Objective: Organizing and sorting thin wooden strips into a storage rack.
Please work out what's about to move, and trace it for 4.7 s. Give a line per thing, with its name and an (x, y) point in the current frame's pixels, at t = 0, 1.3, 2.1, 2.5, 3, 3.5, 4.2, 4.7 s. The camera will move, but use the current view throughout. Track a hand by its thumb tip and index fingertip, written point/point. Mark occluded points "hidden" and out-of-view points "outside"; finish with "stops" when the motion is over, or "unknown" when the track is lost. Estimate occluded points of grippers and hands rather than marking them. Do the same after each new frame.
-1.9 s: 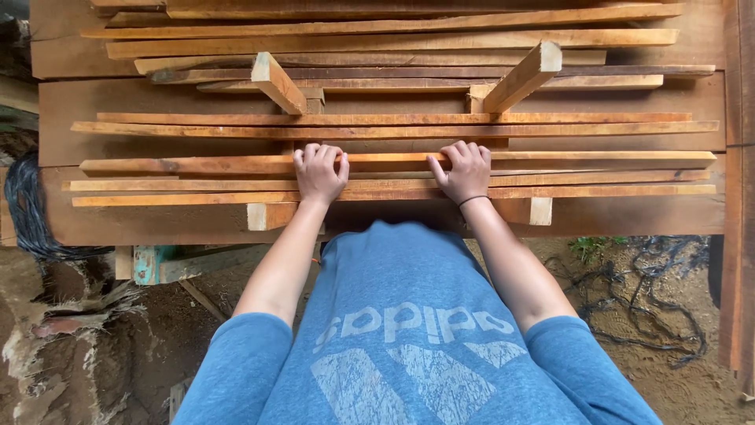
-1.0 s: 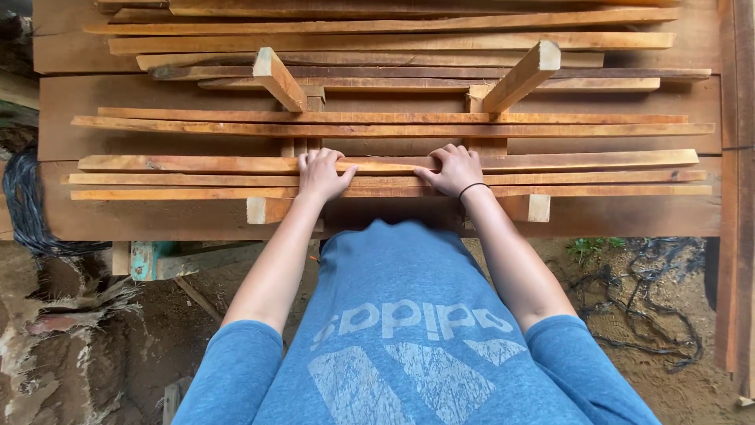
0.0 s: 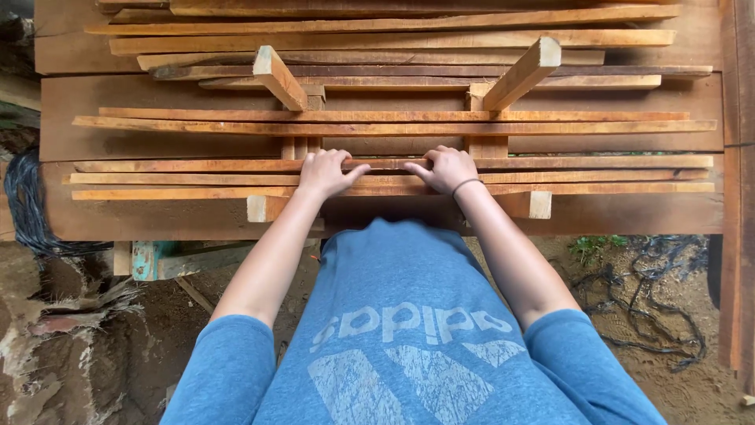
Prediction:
orange-red wooden strip: (394, 116) (394, 116) (394, 116) (394, 116) (394, 116) (394, 116) (387, 143) (400, 144)
long tapered orange wooden strip: (394, 129) (394, 129) (387, 127) (383, 144) (384, 151) (384, 158) stops
left hand: (364, 168)/(348, 161) (360, 201)/(353, 164) (359, 148)/(344, 126) (357, 151)/(340, 128) (359, 153)/(342, 148) (351, 142)/(337, 148) (360, 143)/(344, 141) (358, 148)/(343, 141)
right hand: (408, 167)/(426, 163) (412, 199)/(416, 160) (413, 148)/(431, 125) (418, 149)/(433, 134) (420, 146)/(444, 146) (425, 134)/(441, 128) (423, 134)/(443, 144) (421, 139)/(437, 142)

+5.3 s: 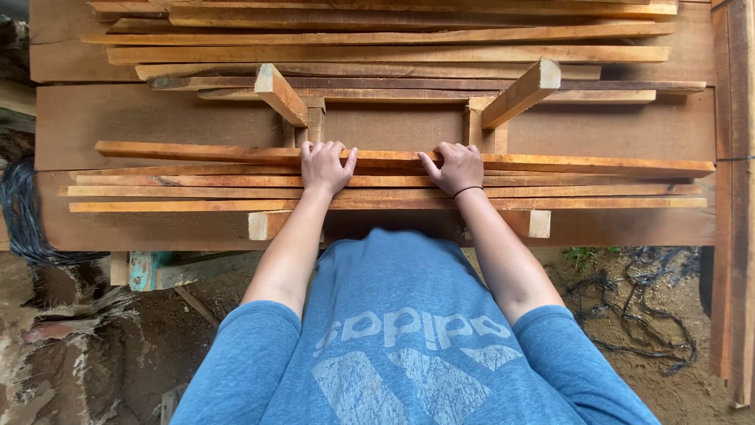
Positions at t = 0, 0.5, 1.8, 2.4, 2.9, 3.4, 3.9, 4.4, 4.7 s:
orange-red wooden strip: (401, 158) (390, 169) (392, 160) (382, 161) (359, 160) (375, 140) (376, 130) stops
wooden strip with dark knot: (387, 181) (387, 181) (388, 170) (377, 171) (356, 171) (370, 152) (370, 141) stops
long tan wooden strip: (385, 192) (385, 192) (387, 181) (377, 181) (354, 182) (367, 163) (369, 155) stops
thin golden wooden strip: (388, 204) (388, 204) (392, 190) (387, 192) (362, 195) (372, 174) (364, 164) (376, 160) (377, 159)
left hand: (353, 152)/(342, 153) (353, 169)/(348, 165) (352, 199)/(349, 154) (360, 199)/(369, 166) (348, 188)/(348, 208) (349, 134)/(360, 153) (354, 191)/(335, 157) (346, 196)/(334, 160) (349, 198)/(333, 158)
right hand: (423, 157)/(438, 155) (420, 172)/(433, 164) (430, 201)/(428, 151) (429, 207)/(430, 159) (422, 205)/(420, 156) (429, 185)/(429, 129) (409, 201)/(419, 159) (420, 183)/(428, 153) (415, 183)/(426, 150)

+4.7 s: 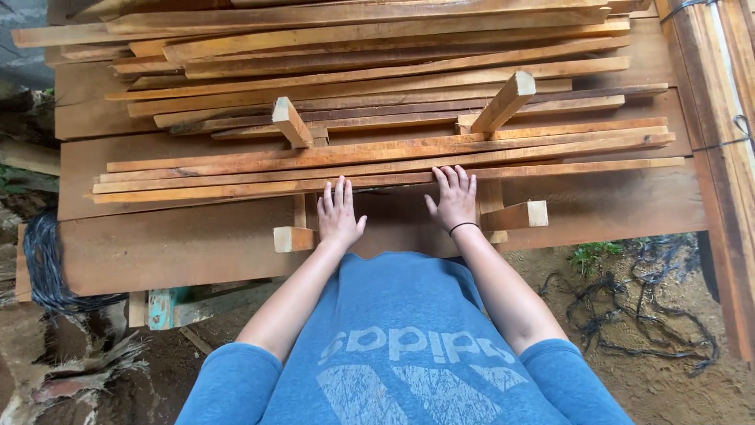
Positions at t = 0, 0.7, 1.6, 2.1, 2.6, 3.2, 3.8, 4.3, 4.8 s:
thin golden wooden strip: (389, 179) (390, 186) (390, 211) (391, 224) (387, 225) stops
short pointed wooden strip: hidden (385, 188) (385, 188) (385, 188) (385, 188) (385, 188) (385, 197) (390, 210) (391, 213)
left hand: (364, 220)/(347, 182) (366, 220)/(352, 185) (362, 230)/(349, 204) (366, 234)/(355, 221) (368, 222)/(355, 226) (381, 222)/(364, 223) (369, 213)/(359, 193) (373, 212)/(363, 206) (376, 217)/(363, 211)
right hand: (427, 200)/(435, 168) (429, 204)/(439, 172) (431, 223)/(443, 194) (429, 226)/(437, 213) (423, 221)/(439, 221) (418, 221)/(434, 219) (431, 207)/(443, 186) (429, 207)/(446, 200) (425, 212)/(439, 204)

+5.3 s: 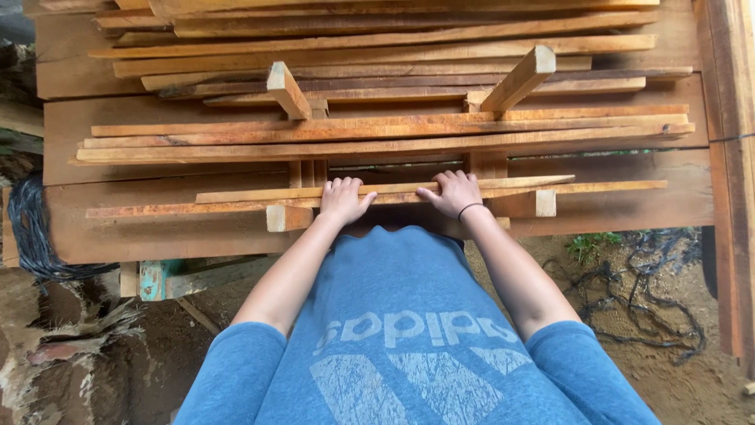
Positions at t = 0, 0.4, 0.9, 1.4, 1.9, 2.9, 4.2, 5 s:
long tan wooden strip: (386, 146) (386, 146) (386, 146) (387, 149) (394, 169) (392, 177) (395, 196) (387, 199)
left hand: (372, 193)/(359, 185) (366, 189)/(360, 179) (366, 213)/(356, 190) (358, 176)/(350, 149) (358, 181)/(356, 169) (364, 183)/(353, 173) (361, 210)/(352, 191) (367, 185)/(358, 180)
right hand: (421, 190)/(435, 183) (424, 191)/(435, 175) (422, 209)/(430, 184) (433, 171)/(441, 141) (444, 174)/(443, 160) (432, 185)/(440, 170) (444, 204)/(446, 183) (432, 190)/(439, 180)

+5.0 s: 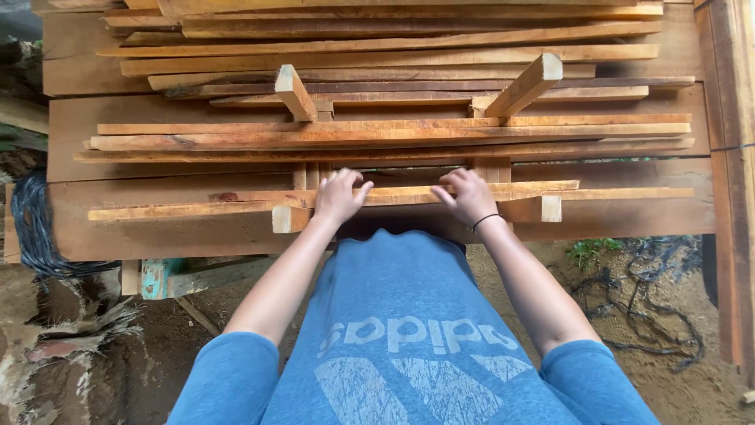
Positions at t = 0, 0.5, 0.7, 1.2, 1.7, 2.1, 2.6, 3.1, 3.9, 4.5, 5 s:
wooden strip with dark knot: (390, 135) (390, 135) (390, 135) (390, 135) (390, 135) (390, 135) (390, 135) (390, 135) (390, 135) (398, 151) (398, 167)
long bowed brown wooden strip: (385, 155) (385, 155) (385, 157) (387, 158) (388, 163) (391, 172) (393, 179) stops
left hand: (370, 185)/(361, 180) (363, 173)/(356, 157) (368, 177)/(355, 160) (367, 179)/(359, 158) (369, 179)/(352, 158) (368, 177)/(353, 166) (365, 178)/(354, 173) (360, 175)/(353, 184) (365, 169)/(356, 140) (365, 168)/(351, 145) (364, 169)/(353, 162)
right hand: (436, 191)/(442, 181) (440, 174)/(455, 152) (437, 168)/(456, 152) (436, 168)/(456, 152) (438, 168)/(454, 153) (439, 165)/(452, 164) (438, 169)/(456, 171) (440, 173)/(444, 177) (444, 167)/(465, 133) (443, 163)/(465, 148) (443, 165)/(454, 157)

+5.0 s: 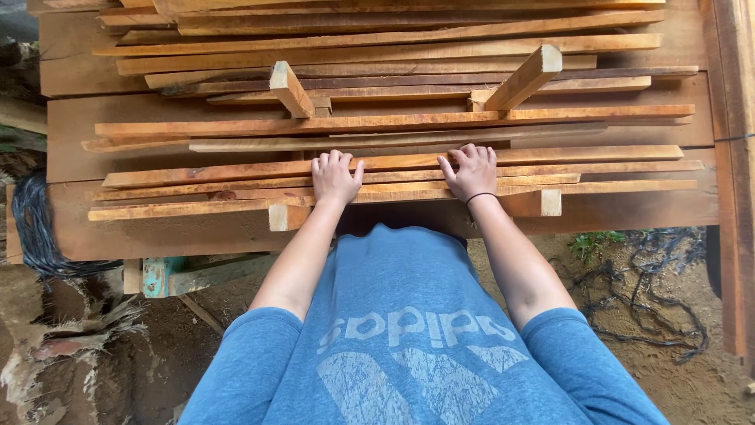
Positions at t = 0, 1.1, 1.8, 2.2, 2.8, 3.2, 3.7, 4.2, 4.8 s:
short pale wooden strip: (398, 141) (398, 141) (399, 150) (400, 155) (402, 167) (403, 179) stops
left hand: (361, 165)/(349, 158) (359, 163)/(352, 170) (369, 166)/(348, 142) (370, 167)/(348, 151) (368, 168)/(354, 161) (374, 193)/(357, 177) (370, 195)/(354, 180) (372, 205)/(354, 178) (369, 152)/(354, 122)
right hand: (440, 160)/(451, 152) (440, 161)/(447, 160) (436, 160)/(456, 136) (434, 161)/(456, 145) (441, 163)/(452, 151) (434, 190)/(448, 173) (436, 183)/(449, 172) (428, 200)/(444, 174) (437, 143)/(460, 111)

